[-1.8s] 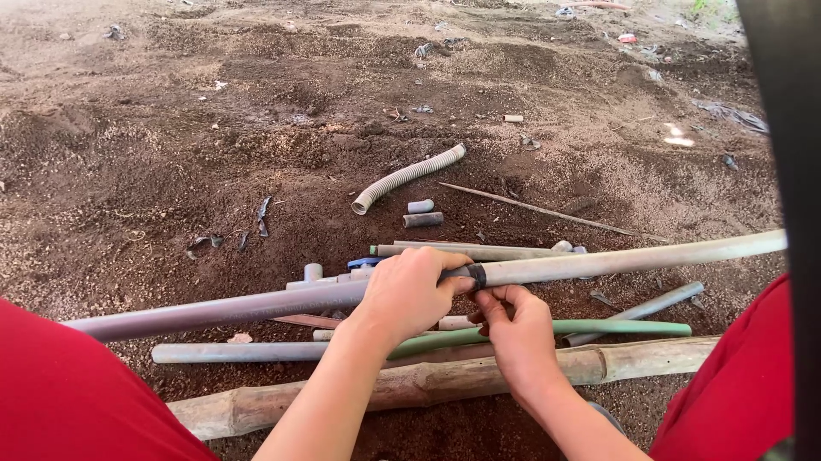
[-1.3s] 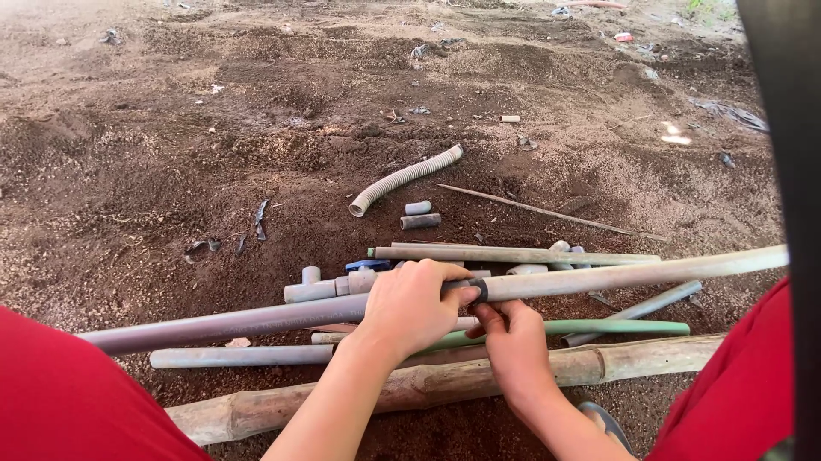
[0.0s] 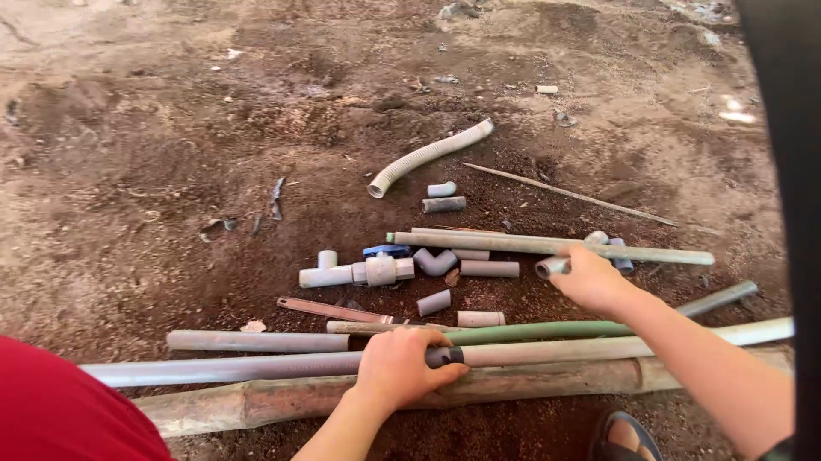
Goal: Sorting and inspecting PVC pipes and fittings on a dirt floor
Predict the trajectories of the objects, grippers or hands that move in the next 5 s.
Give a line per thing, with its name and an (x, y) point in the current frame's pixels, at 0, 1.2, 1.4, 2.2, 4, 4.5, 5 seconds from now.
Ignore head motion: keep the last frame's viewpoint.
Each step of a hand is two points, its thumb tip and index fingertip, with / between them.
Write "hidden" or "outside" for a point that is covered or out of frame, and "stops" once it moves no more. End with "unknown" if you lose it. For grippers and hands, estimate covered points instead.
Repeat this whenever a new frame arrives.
long gray and white pipe with black joint: (449, 356) (441, 354) (443, 352) (444, 367) (458, 377) (458, 344) (483, 241)
olive-gray pipe with green tip: (549, 247) (559, 310) (560, 310) (533, 262) (604, 310) stops
left hand: (461, 370)/(440, 351) (455, 371)/(436, 353) (456, 368)/(437, 350) (454, 386)/(441, 363) (464, 397)/(453, 387) (467, 368)/(457, 347) (487, 267)/(480, 235)
right hand: (555, 278)/(555, 268) (518, 289)/(512, 264) (475, 298)/(478, 263) (479, 249)/(491, 224) unknown

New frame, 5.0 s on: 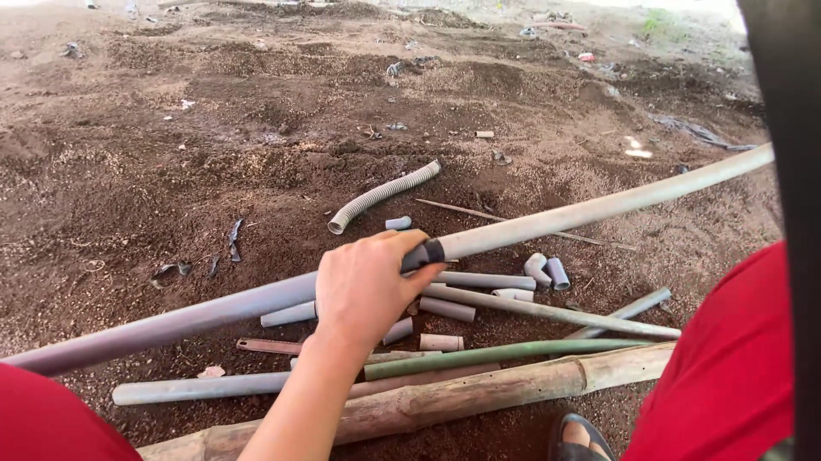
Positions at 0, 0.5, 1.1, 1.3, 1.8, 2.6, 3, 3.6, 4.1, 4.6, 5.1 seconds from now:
long gray and white pipe with black joint: (428, 252) (421, 262) (419, 270) (420, 271) (416, 275) (416, 277) (423, 276) (427, 290) (429, 295) (437, 307) (439, 312)
roll of black tape: hidden (501, 282) (453, 311) (450, 302) (447, 307) (463, 317) (436, 314) (438, 318) (442, 319) (445, 327) (447, 328)
left hand: (433, 276)/(426, 248) (431, 276)/(418, 259) (426, 304)/(421, 269) (421, 297)/(420, 270) (413, 293)/(417, 276) (414, 294)/(411, 275) (422, 291)/(413, 283) (430, 315)/(425, 304) (418, 306)/(424, 307) (421, 314)/(427, 311) (429, 311)/(425, 311)
right hand: (800, 174)/(772, 161) (517, 287)/(504, 277) (464, 309)/(452, 310) (457, 317)/(446, 303) (458, 301)/(444, 305) (485, 298)/(436, 307) (443, 322)/(421, 321) (436, 335)/(417, 333) (435, 340)/(419, 340) (433, 341)/(428, 346) (440, 335)/(458, 324)

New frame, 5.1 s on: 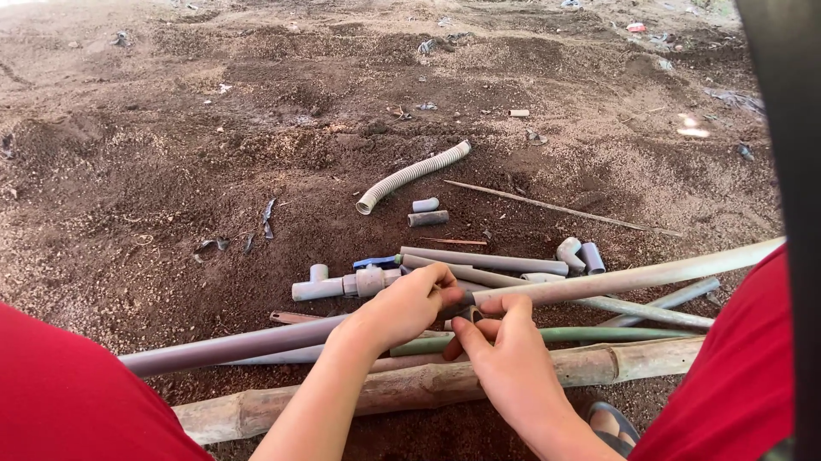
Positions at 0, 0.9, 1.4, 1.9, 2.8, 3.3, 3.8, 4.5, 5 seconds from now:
long gray and white pipe with black joint: (462, 302) (462, 299) (452, 313) (445, 314) (439, 321) (439, 336) (437, 338) (440, 333) (443, 342)
roll of black tape: (470, 318) (467, 307) (460, 300) (453, 293) hidden hidden hidden hidden hidden
left hand: (451, 301)/(448, 301) (452, 302)/(457, 287) (442, 299)/(451, 271) (442, 271)/(442, 270) (463, 286)/(426, 286) (459, 305)/(460, 306) (460, 315)/(461, 311) (468, 314)/(468, 281) (449, 303)/(452, 285)
right hand: (462, 324)/(481, 315) (467, 323)/(463, 307) (458, 328)/(450, 320) (449, 330)/(444, 317) (440, 330)/(434, 328) (440, 343)/(432, 341) (444, 345)/(432, 339) (442, 341)/(432, 339) (440, 349)/(436, 351)

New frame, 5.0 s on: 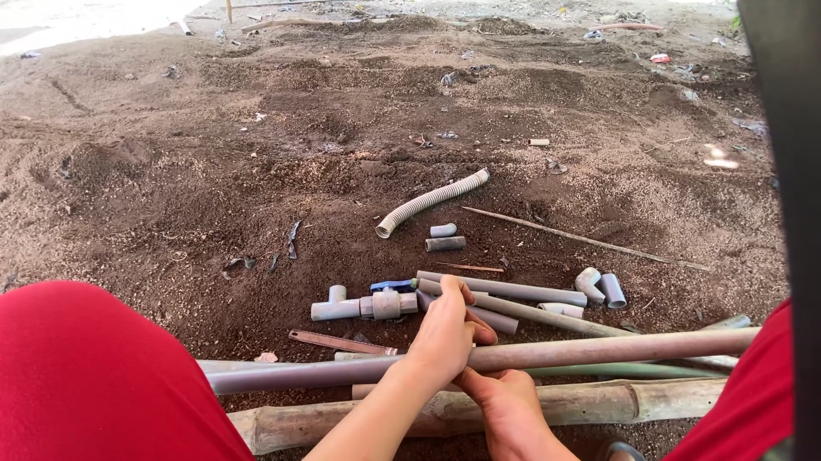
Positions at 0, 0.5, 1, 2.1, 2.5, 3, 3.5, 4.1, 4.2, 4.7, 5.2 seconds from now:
long gray and white pipe with black joint: (457, 361) (459, 346) (464, 324) (448, 297) (456, 306) (465, 314) (465, 316) (465, 320) (466, 320) (468, 326) (482, 340)
roll of black tape: hidden hidden hidden (501, 375) (481, 355) (474, 351) (478, 356) (478, 357) (478, 357) (473, 365) (477, 369)
left hand: (464, 322)/(467, 303) (464, 315)/(469, 301) (449, 276)/(437, 262) (442, 315)/(453, 289) (442, 318)/(463, 296) (450, 323)/(469, 304) (479, 329)/(477, 328) (476, 325)/(477, 331) (473, 322)/(474, 320) (472, 322)/(470, 319) (489, 335)/(488, 335)
right hand: (454, 368)/(450, 370) (460, 359)/(455, 366) (472, 334)/(469, 336) (487, 389)/(467, 378) (481, 360)/(457, 363) (486, 353)/(475, 351) (485, 347)/(501, 349) (485, 347)/(498, 351) (487, 348)/(498, 349) (480, 356)/(463, 363) (482, 359)/(471, 367)

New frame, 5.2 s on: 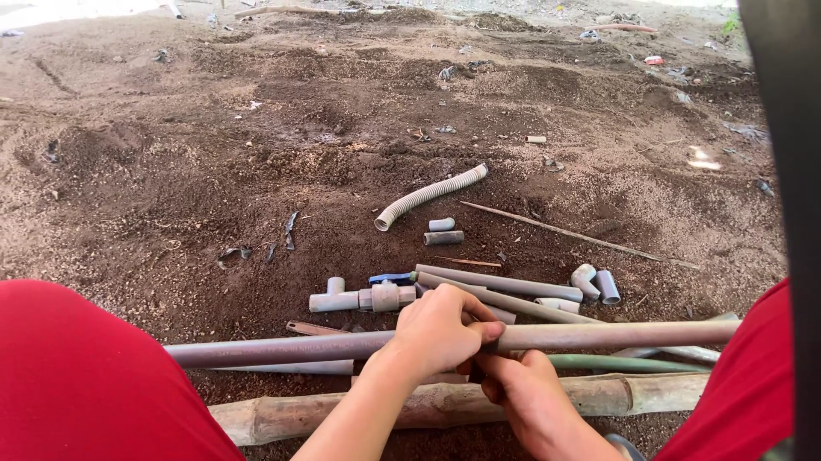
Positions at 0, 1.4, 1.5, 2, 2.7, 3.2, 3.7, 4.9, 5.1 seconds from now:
long gray and white pipe with black joint: (482, 338) (461, 341) (459, 341) (445, 344) (446, 332) (445, 325) (456, 324) (469, 323) (470, 330)
roll of black tape: (476, 368) (460, 313) (459, 310) (448, 309) (453, 322) (459, 355) (473, 359) (469, 358) hidden
left hand: (491, 333)/(488, 334) (462, 289)/(430, 279) (464, 285)/(427, 276) (452, 286)/(443, 290) (450, 293)/(444, 304) (468, 392)/(439, 343) (422, 347)/(441, 304) (453, 338)/(457, 311) (462, 341)/(457, 314)
right hand: (481, 358)/(470, 365) (477, 339)/(462, 343) (476, 340)/(460, 342) (463, 345)/(447, 349) (461, 333)/(443, 339) (465, 315)/(439, 327) (470, 329)/(462, 327) (475, 349)/(458, 360) (467, 352)/(450, 358)

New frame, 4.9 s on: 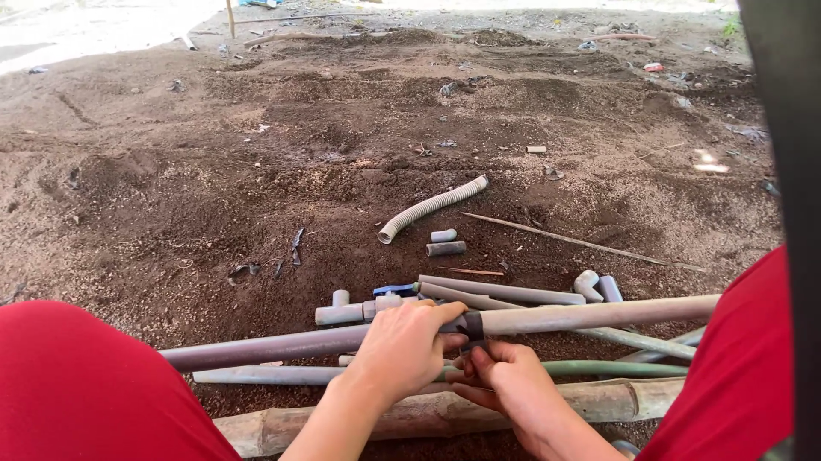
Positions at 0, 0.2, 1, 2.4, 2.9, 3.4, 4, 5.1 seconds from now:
long gray and white pipe with black joint: (470, 325) (472, 332) (459, 318) (450, 326) (446, 343) (462, 342) (457, 345) (415, 353)
roll of black tape: (472, 360) hidden hidden (506, 371) (539, 389) hidden hidden hidden
left hand: (455, 340)/(458, 314) (464, 343)/(458, 317) (467, 323)/(452, 319) (455, 346)/(448, 315) (439, 358)/(442, 336) (457, 362)/(459, 338) (454, 363)/(458, 342) (414, 369)/(401, 364)
right hand: (478, 351)/(462, 363) (470, 354)/(454, 361) (466, 349)/(444, 350) (506, 358)/(494, 376) (535, 398)/(537, 424) (665, 423)/(672, 433) (570, 331)/(549, 321) (519, 320)/(511, 321)

